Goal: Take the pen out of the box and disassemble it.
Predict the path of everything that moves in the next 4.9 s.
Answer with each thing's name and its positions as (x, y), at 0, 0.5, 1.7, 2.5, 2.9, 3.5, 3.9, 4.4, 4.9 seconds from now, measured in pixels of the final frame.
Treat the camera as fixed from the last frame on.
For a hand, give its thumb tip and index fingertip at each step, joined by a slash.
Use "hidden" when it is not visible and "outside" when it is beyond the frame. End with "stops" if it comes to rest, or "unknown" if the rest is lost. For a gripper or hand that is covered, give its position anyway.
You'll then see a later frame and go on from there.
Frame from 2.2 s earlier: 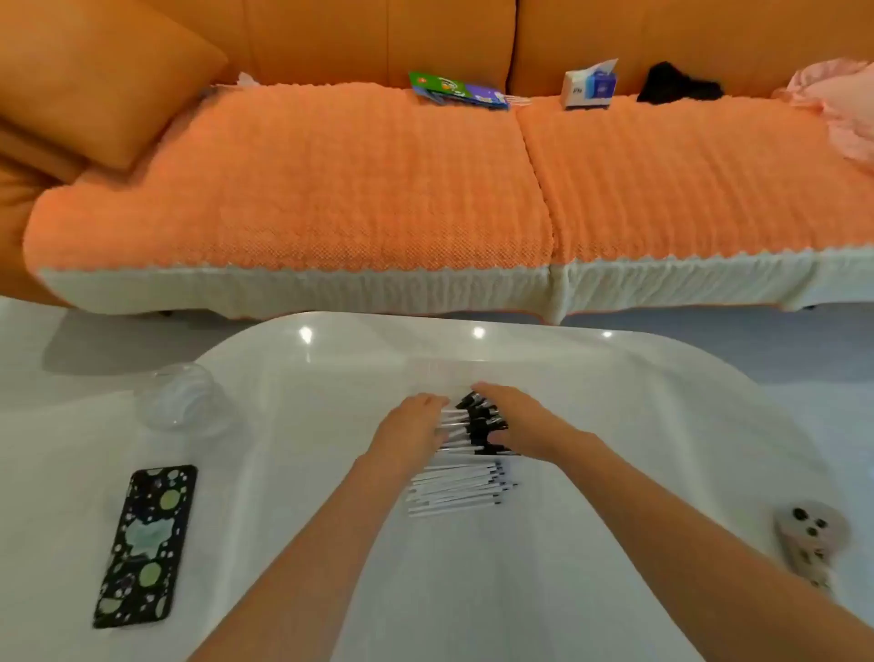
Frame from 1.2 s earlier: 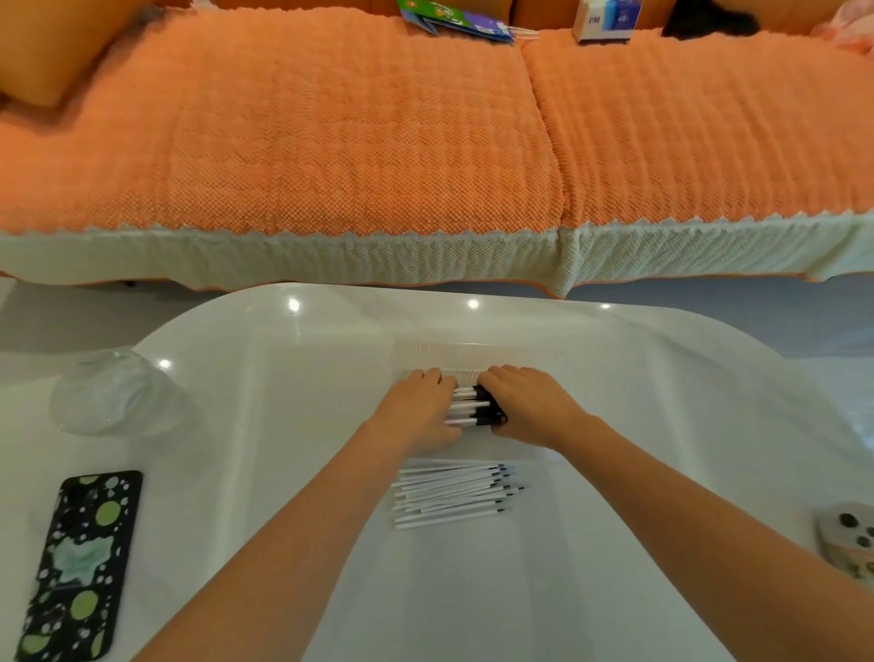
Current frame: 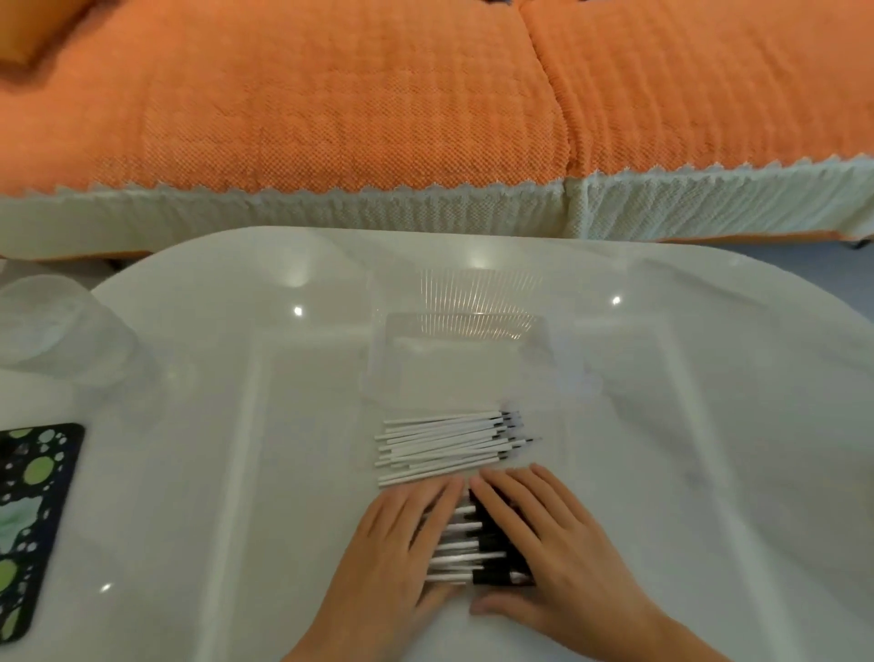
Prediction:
bunch of black gel pens: (462, 539) (455, 543) (487, 630) stops
clear gel pen with black grip: hidden hidden (471, 554) (450, 587) (440, 578) (458, 575) stops
silver pen tip cone: hidden hidden hidden hidden (525, 569) (539, 584) (529, 577) (536, 581) (538, 574)
left hand: (466, 567)/(458, 479) (465, 568)/(459, 489) (513, 583)/(518, 532) (536, 608)/(513, 562) (510, 576)/(489, 555) (520, 588)/(515, 576) (521, 588)/(515, 563) (524, 589)/(511, 581) (526, 593)/(513, 572)
right hand: (460, 599)/(472, 478) (479, 562)/(481, 467) (543, 548)/(546, 557) (535, 566)/(533, 575) (579, 539)/(585, 545) (585, 531)/(575, 540) (524, 571)/(519, 575) (532, 565)/(532, 569) (535, 559)/(535, 568)

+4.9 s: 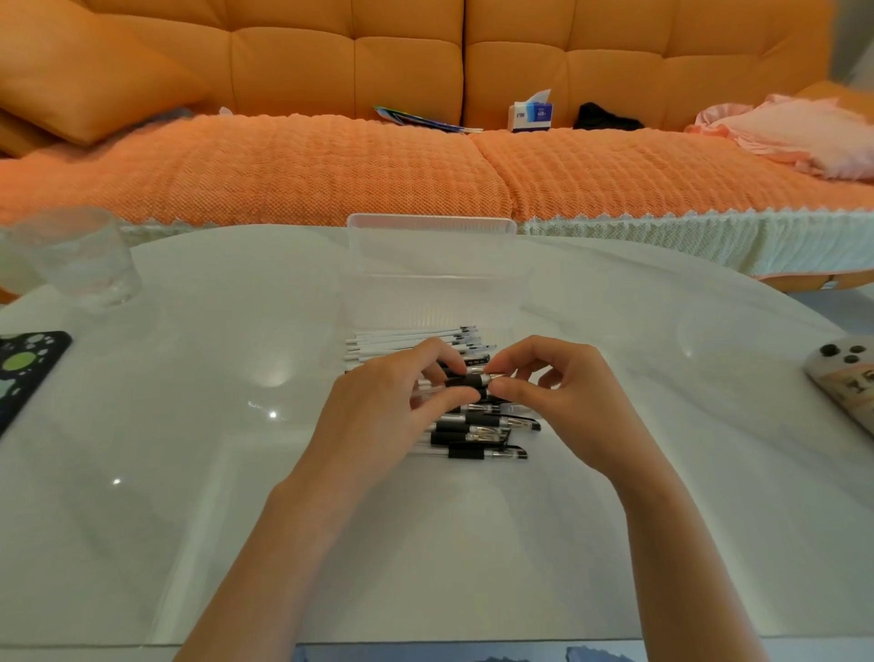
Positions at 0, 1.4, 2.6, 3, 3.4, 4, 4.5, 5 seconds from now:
clear gel pen with black grip: (417, 386) (409, 386) (409, 388) (399, 388) (389, 387) (366, 390) (340, 365) (332, 361)
silver pen tip cone: (490, 379) (525, 387) (537, 395) stops
white ink refill: hidden (479, 353) (618, 424) (607, 418) (602, 435) stops
white ink refill: hidden hidden hidden hidden hidden (423, 349) (458, 314) (463, 319)
left hand: (480, 390)/(467, 377) (459, 373)/(458, 370) (463, 380)/(458, 375) (452, 383)/(447, 374) (441, 380)/(433, 372) (425, 378)/(417, 374) (386, 339)/(379, 328) (377, 333)/(374, 329)
right hand: (489, 381)/(487, 376) (532, 380)/(518, 377) (610, 347)/(603, 353) (588, 346)/(586, 346) (477, 337)/(469, 335) (477, 341)/(476, 345) (516, 321)/(508, 326) (524, 326)/(516, 329)

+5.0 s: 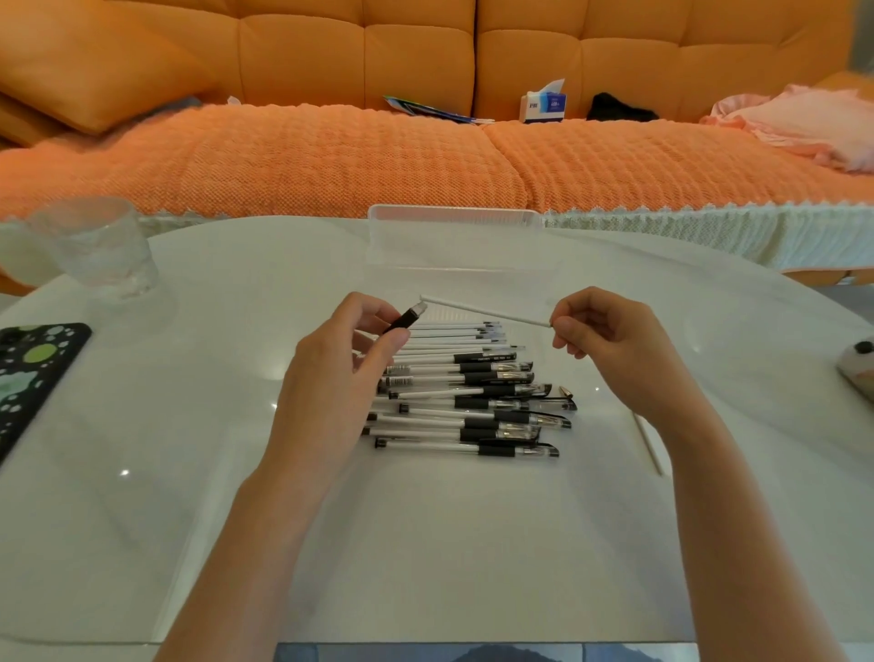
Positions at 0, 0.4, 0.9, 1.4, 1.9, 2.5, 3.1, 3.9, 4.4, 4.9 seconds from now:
clear gel pen with black grip: (363, 355) (361, 354) (352, 349) (402, 386) (401, 382) (416, 388) (421, 391) (422, 387) (422, 384) (418, 382)
silver pen tip cone: (565, 392) (565, 392) (565, 392) (565, 392) (565, 392) (565, 392) (565, 392) (565, 392) (559, 388) (543, 350)
white ink refill: (492, 313) (495, 315) (488, 334) (474, 369) (473, 364) (490, 369) hidden hidden hidden hidden
left hand: (408, 327)/(406, 323) (407, 326)/(404, 320) (399, 346)/(402, 335) (480, 380)/(481, 357) (476, 373)/(483, 362) (495, 370)/(498, 372) (499, 370)/(503, 374) (497, 374)/(502, 373) (494, 375)/(502, 370) (490, 373)/(496, 362)
right hand: (555, 321)/(548, 324) (562, 319)/(555, 322) (564, 330)/(556, 332) (484, 366)/(482, 355) (492, 355)/(484, 367) (501, 366)/(499, 372) (544, 358)/(542, 353) (654, 372)/(644, 360) (551, 385)/(558, 378) (543, 346)/(539, 349)

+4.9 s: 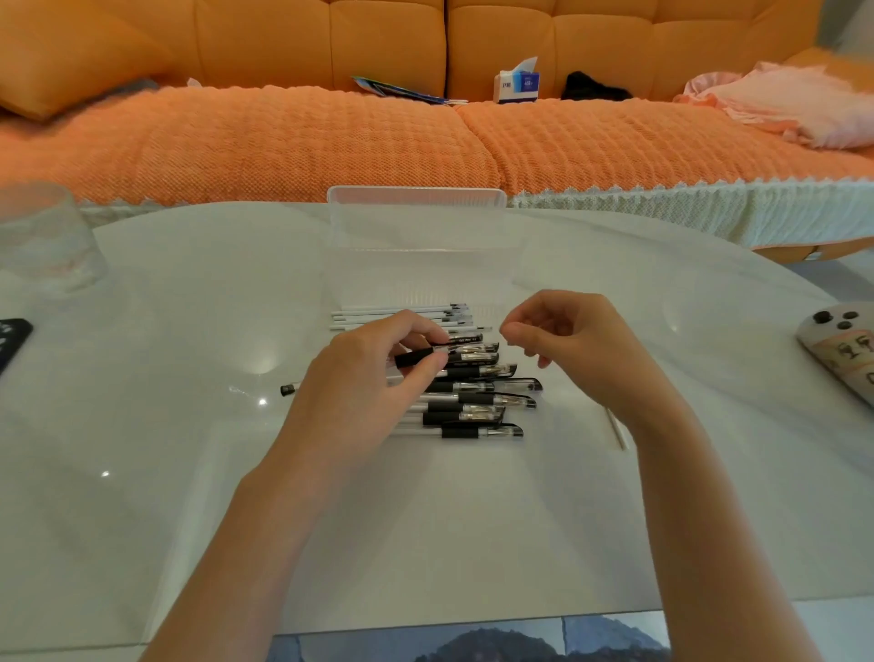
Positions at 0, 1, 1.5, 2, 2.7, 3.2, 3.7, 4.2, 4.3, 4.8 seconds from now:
clear gel pen with black grip: (374, 366) (374, 365) (374, 363) (376, 365) (379, 365) (379, 364) (392, 363) (395, 356) stops
silver pen tip cone: (504, 329) (449, 345) (446, 349) (455, 349) (449, 350) (457, 348) (461, 340) (478, 334) (478, 330) (481, 342)
right hand: (505, 326)/(501, 329) (451, 341)/(448, 346) (439, 343)/(444, 355) (459, 307)/(449, 338) (443, 342)/(443, 360) (454, 315)/(450, 360) (457, 329)/(459, 340) (528, 297)/(520, 314) (549, 324)/(547, 324) (532, 380)/(534, 373)

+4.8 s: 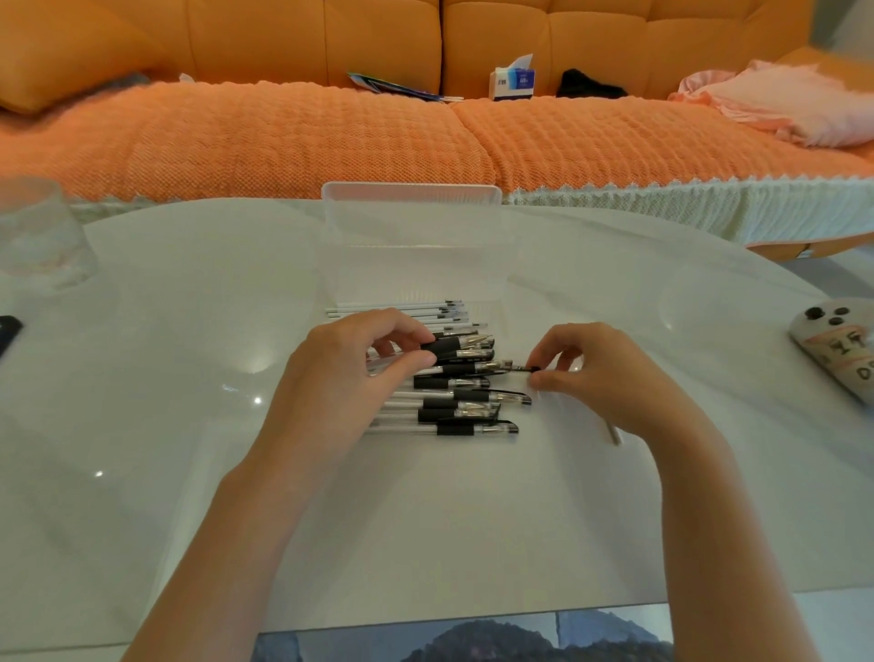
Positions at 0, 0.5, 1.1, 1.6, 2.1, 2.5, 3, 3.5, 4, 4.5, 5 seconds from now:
clear gel pen with black grip: (392, 354) (390, 354) (400, 355) (384, 301) (406, 239) (416, 292) stops
clear pen cap with black clip: (519, 370) (498, 334) (473, 337) (463, 290) (465, 239) (467, 289) stops
clear gel pen with black grip: hidden hidden hidden (427, 373) (425, 371) (427, 369) (414, 351) (402, 359) (392, 368) (393, 368) (411, 373)
clear pen cap with black clip: hidden hidden hidden (489, 369) (493, 367) (496, 365) (487, 335) (481, 342) (473, 339) (524, 378) (512, 384)
silver pen tip cone: hidden hidden hidden hidden hidden hidden hidden hidden hidden (476, 346) (489, 363)
left hand: (436, 357)/(436, 344) (437, 355)/(437, 342) (441, 357)/(443, 347) (420, 303)/(420, 289) (427, 238)/(428, 235) (449, 224)/(457, 225) (466, 349)/(468, 324) (474, 352)/(468, 345) (480, 344)/(457, 354) (450, 365)/(437, 344) (466, 378)/(463, 361)
right hand: (527, 376)/(529, 370) (512, 344)/(511, 335) (481, 341)/(481, 331) (499, 356)/(502, 349) (496, 376)/(498, 360) (498, 373)/(503, 362) (489, 345)/(493, 331) (477, 339)/(475, 341) (482, 341)/(476, 341) (531, 383)/(526, 371) (493, 350)/(489, 346)

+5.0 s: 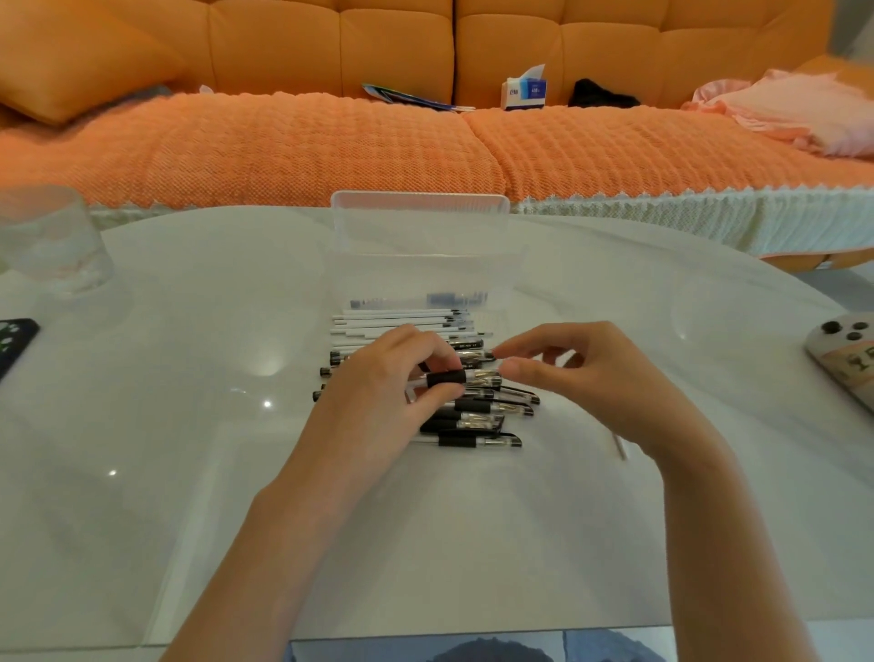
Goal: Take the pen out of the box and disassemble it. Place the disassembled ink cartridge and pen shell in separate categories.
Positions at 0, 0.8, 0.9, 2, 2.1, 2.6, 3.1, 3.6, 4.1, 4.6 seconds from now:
clear gel pen with black grip: (411, 382) (406, 378) (406, 378) (393, 384) (391, 386) (361, 384) (367, 389) (368, 388) (370, 388) (383, 385)
silver pen tip cone: (492, 373) (478, 370) (478, 370) (521, 320) (517, 320) (529, 332) (510, 372) (515, 366) (525, 378) (525, 378)
left hand: (468, 388)/(465, 370) (464, 374)/(451, 369) (464, 373)/(460, 364) (445, 367)/(476, 335) (450, 371)/(472, 349) (438, 348)/(438, 356) (448, 358)/(451, 363) (451, 359)/(453, 366) (454, 358)/(457, 364) (469, 349)/(471, 355)
right hand: (496, 360)/(491, 356) (470, 370)/(472, 363) (470, 372)/(471, 362) (525, 310)/(510, 316) (516, 312)/(501, 318) (531, 333)/(529, 329) (517, 369)/(501, 368) (521, 360)/(501, 357) (533, 347)/(513, 338) (493, 347)/(473, 334)

